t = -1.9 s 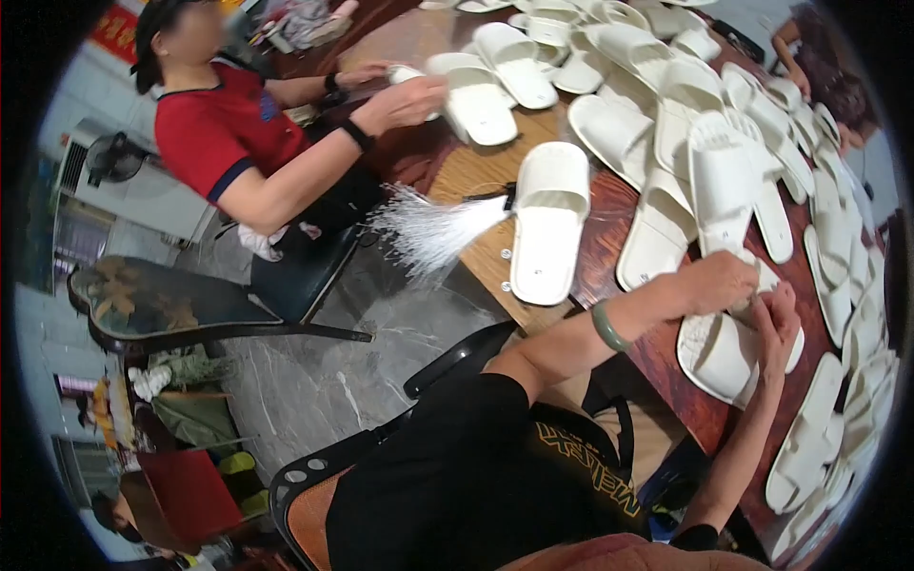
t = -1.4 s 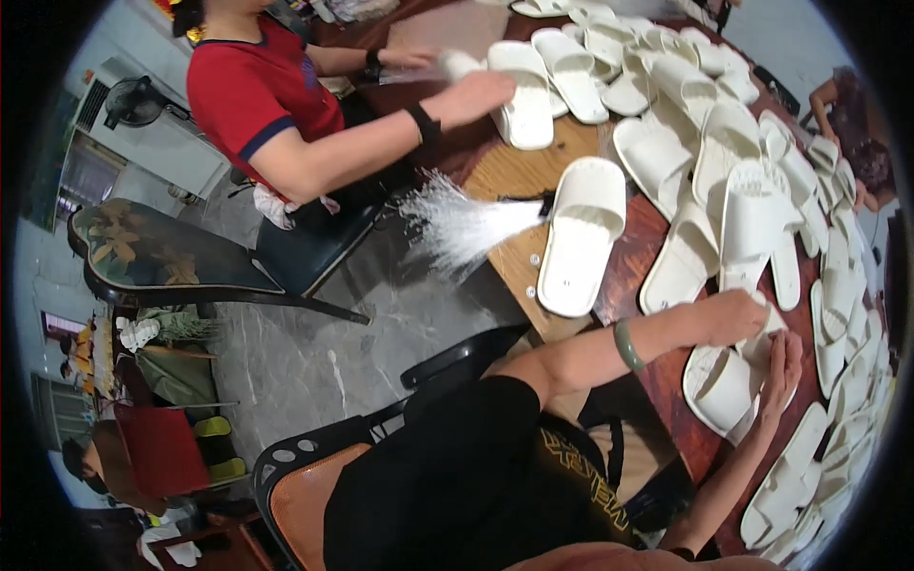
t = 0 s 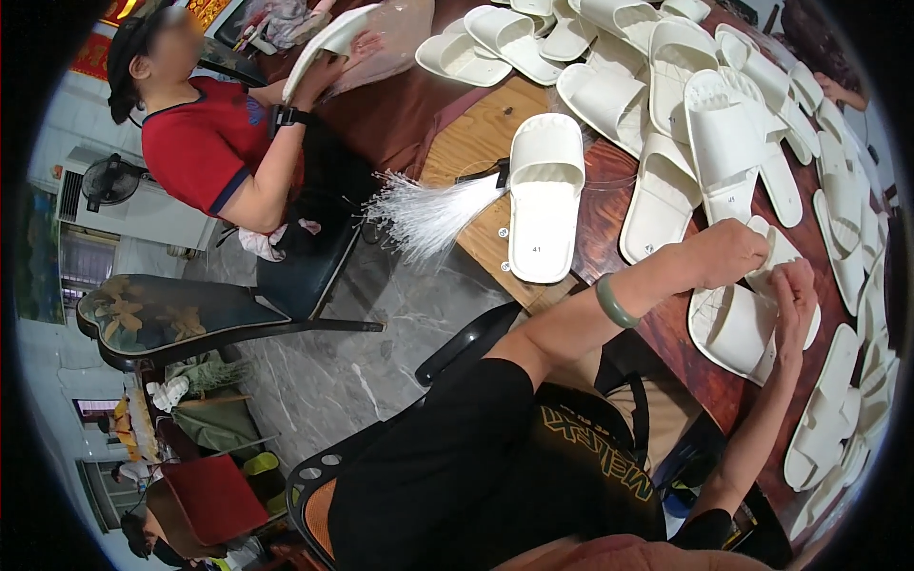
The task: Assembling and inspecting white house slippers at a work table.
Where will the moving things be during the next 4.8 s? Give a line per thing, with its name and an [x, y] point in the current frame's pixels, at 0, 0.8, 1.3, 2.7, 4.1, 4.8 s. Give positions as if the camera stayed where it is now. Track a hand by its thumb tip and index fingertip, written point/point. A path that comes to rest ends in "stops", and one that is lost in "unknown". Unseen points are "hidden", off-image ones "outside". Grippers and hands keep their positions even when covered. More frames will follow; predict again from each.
pair of white slippers: [750, 311] [750, 311] [750, 311] [760, 296] [524, 73] [522, 53]
left hand: [758, 261]/[751, 263] [760, 261]/[751, 262] [761, 263]/[754, 266] [409, 202]/[446, 201] [653, 269]/[656, 276] [658, 265]/[662, 273]
right hand: [782, 272]/[781, 278] [781, 271]/[781, 281] [781, 271]/[781, 279] [758, 337]/[789, 298] [538, 107]/[535, 81] [738, 142]/[749, 117]

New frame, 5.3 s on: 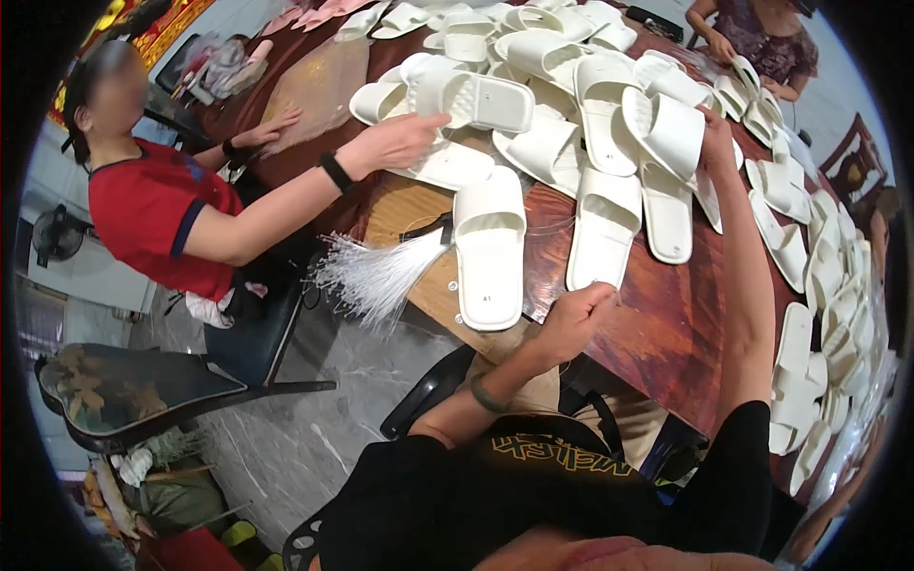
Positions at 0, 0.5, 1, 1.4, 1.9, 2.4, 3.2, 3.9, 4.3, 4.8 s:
pair of white slippers: [674, 143] [773, 256] [703, 328] [723, 342] [711, 341] [702, 328] stops
thin plastic loop fastener: [614, 293] [608, 296] [608, 302] [662, 402] [692, 347] [679, 336] [722, 316] [740, 318] [726, 305] [719, 312]
left hand: [610, 296]/[612, 298] [602, 297]/[608, 299] [605, 295]/[611, 302] [659, 418]/[677, 410] [646, 311]/[659, 300] [653, 325]/[661, 319] [707, 249]/[710, 250] [704, 270]/[706, 274] stops
right hand: [682, 114]/[686, 107] [792, 243]/[788, 226] [719, 336]/[727, 318] [648, 420]/[655, 385] [720, 398]/[724, 388] [685, 348]/[685, 337] [753, 363]/[753, 350] [766, 351]/[759, 350] [739, 330]/[737, 329] [741, 350]/[741, 349]

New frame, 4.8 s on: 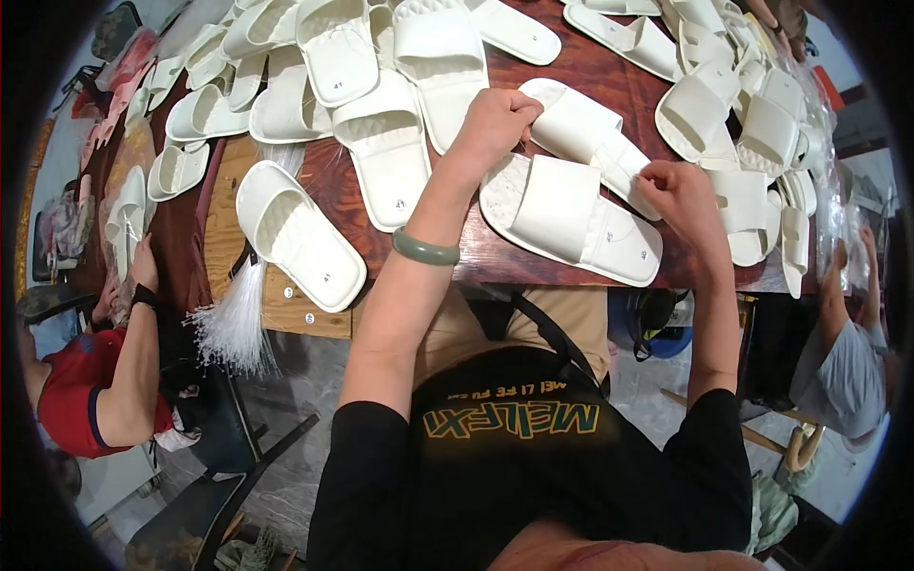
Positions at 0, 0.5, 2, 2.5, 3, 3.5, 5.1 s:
thin plastic loop fastener: [593, 150] [565, 127] [526, 82] [532, 80] [534, 81] [531, 83] [542, 75]
left hand: [540, 111]/[546, 113] [542, 97]/[547, 105] [518, 75]/[523, 77] [522, 81]/[523, 81] stops
right hand: [644, 178]/[645, 176] [595, 139]/[591, 131] [542, 84]/[539, 95] [552, 78]/[547, 91] [549, 84]/[551, 104] [544, 90]/[548, 112] [554, 77]/[550, 77]

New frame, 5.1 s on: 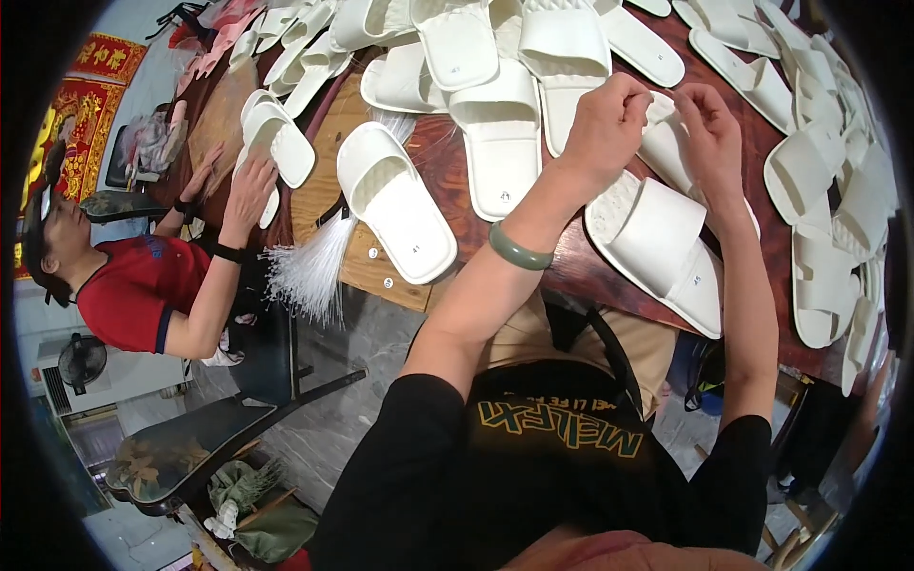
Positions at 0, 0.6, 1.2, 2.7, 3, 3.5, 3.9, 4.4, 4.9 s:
pair of white slippers: [671, 214] [671, 214] [671, 214] [350, 87] [312, 125] [320, 117] stops
pair of white slippers: hidden hidden hidden hidden hidden [840, 180] [840, 180] [819, 159] [813, 164]
left hand: [646, 99]/[644, 99] [659, 107]/[654, 102] [632, 87]/[631, 86] [229, 265]/[242, 266] [208, 280]/[205, 248] [680, 241]/[686, 220] [670, 141]/[666, 147] [649, 146]/[646, 154] [654, 135]/[653, 142]
right hand: [673, 101]/[669, 101] [677, 100]/[675, 98] [677, 110]/[671, 88] [341, 72]/[345, 64] [356, 91]/[349, 65] [714, 252]/[717, 218] [848, 216]/[874, 192] [842, 144]/[832, 124] [816, 153]/[815, 161]

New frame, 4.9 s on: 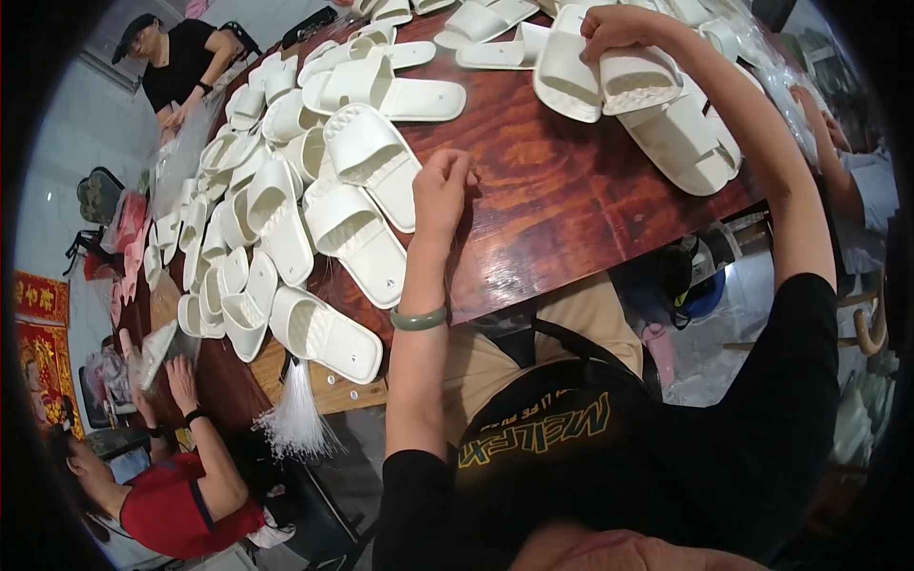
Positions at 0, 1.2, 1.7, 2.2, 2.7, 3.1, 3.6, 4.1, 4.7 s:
pair of white slippers: [607, 64] [531, 177] stops
thin plastic loop fastener: hidden [517, 194] [546, 197] [530, 195] [552, 195] [533, 209] [534, 208] [512, 160] [515, 134]
left hand: [468, 157]/[473, 162] [508, 203]/[505, 189] [487, 220]/[487, 206] [500, 224]/[504, 209] [504, 230]/[501, 204] [505, 230]/[505, 207] [501, 221]/[500, 212] [441, 129]/[454, 127] [446, 135]/[457, 135]
right hand: [603, 53]/[609, 59] [538, 218]/[506, 176] [612, 187]/[607, 183] [571, 179]/[564, 174] [614, 173]/[610, 166] [554, 202]/[551, 205] [555, 202]/[549, 204] [631, 136]/[595, 124] [582, 100]/[572, 104]

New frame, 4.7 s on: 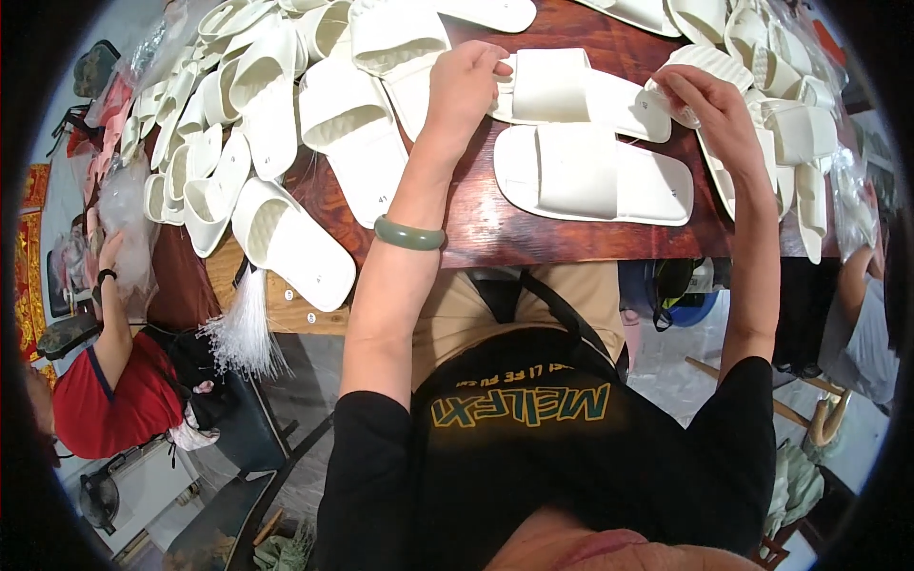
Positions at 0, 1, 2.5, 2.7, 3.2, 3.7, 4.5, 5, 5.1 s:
thin plastic loop fastener: [578, 79] [557, 79] [502, 49] [506, 47] stops
left hand: [496, 51]/[507, 55] [516, 65]/[507, 75] [495, 55]/[511, 55] [498, 55]/[514, 55] [501, 54]/[513, 64] stops
right hand: [671, 77]/[654, 74] [567, 90]/[558, 85] [516, 42]/[516, 40] stops

